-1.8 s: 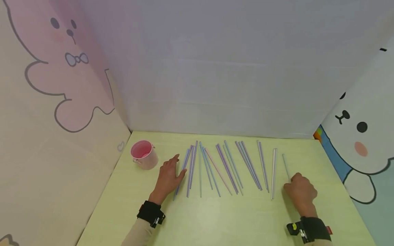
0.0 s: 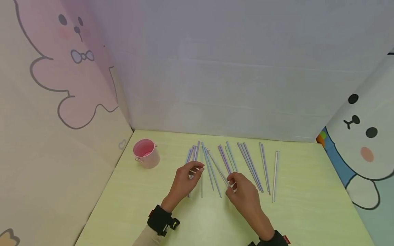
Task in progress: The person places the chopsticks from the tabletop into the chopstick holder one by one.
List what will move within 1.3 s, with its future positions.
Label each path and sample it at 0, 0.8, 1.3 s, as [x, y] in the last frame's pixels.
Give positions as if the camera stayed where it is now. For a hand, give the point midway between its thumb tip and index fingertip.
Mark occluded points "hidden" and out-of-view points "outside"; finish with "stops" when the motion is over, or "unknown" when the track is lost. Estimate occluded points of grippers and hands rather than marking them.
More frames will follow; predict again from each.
pale green chopstick: [220, 172] [208, 177] [204, 176]
left hand: [203, 169] [203, 166] [194, 163]
right hand: [228, 185] [214, 188] [222, 183]

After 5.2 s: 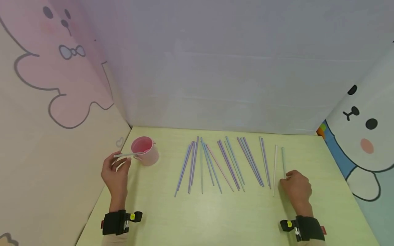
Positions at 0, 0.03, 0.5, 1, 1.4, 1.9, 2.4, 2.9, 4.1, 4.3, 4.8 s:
pale green chopstick: [284, 172] [284, 172] [286, 173] [285, 166] [273, 164] [259, 163] [243, 162] [227, 162] [207, 174] [205, 173] [194, 171]
left hand: [124, 157] [124, 157] [132, 168] [144, 166] [150, 163] [163, 164] [176, 167] [189, 163] [197, 165] [196, 164] [182, 161]
right hand: [285, 179] [286, 179] [288, 180] [285, 177] [273, 172] [261, 173] [247, 174] [233, 174] [215, 184] [214, 184] [234, 174]

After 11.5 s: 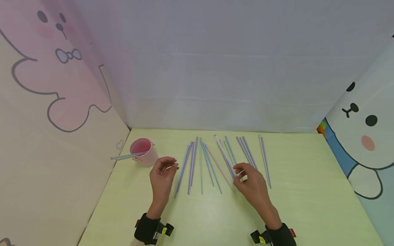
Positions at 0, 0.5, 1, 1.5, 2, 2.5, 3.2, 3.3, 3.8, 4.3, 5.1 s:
pinkish white chopstick: [228, 161] [217, 166] [207, 173] [205, 176] [198, 172] [177, 165] [146, 158] [141, 157] [121, 151] [114, 149] [122, 154]
left hand: [175, 162] [190, 164] [195, 166] [195, 166] [187, 163] [165, 158] [131, 155] [126, 154] [106, 150] [100, 149] [108, 153]
right hand: [235, 173] [225, 178] [216, 183] [214, 184] [225, 179] [256, 170] [271, 174] stops

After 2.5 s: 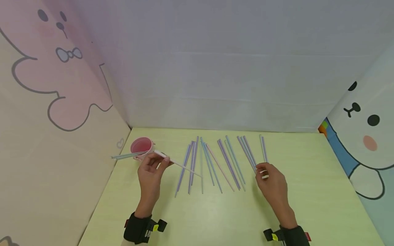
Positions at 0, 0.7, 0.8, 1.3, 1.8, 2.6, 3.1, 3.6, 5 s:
pinkish white chopstick: [177, 164] [146, 158] [141, 156] [122, 150] [114, 149] [123, 153] [128, 154] stops
left hand: [165, 158] [132, 154] [126, 153] [106, 149] [101, 148] [108, 152] [111, 152] [111, 153] [147, 156]
right hand: [256, 170] [272, 174] [273, 174] [272, 176] [272, 175] [274, 174] [274, 174] [275, 177] [275, 180]

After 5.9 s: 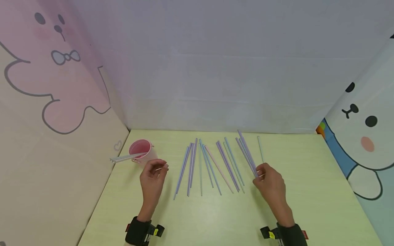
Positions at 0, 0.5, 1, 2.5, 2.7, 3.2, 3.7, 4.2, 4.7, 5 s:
purple chopstick: [250, 156] [236, 156] [222, 158] [191, 167] [183, 165] [161, 158] [133, 152] [114, 150] [114, 154] [121, 155]
left hand: [165, 164] [174, 165] [184, 162] [179, 159] [170, 158] [148, 153] [115, 149] [98, 151] [99, 154] [105, 153]
right hand: [256, 175] [244, 174] [231, 175] [230, 176] [239, 173] [257, 170] [266, 172] [268, 173] [272, 175] [272, 175]

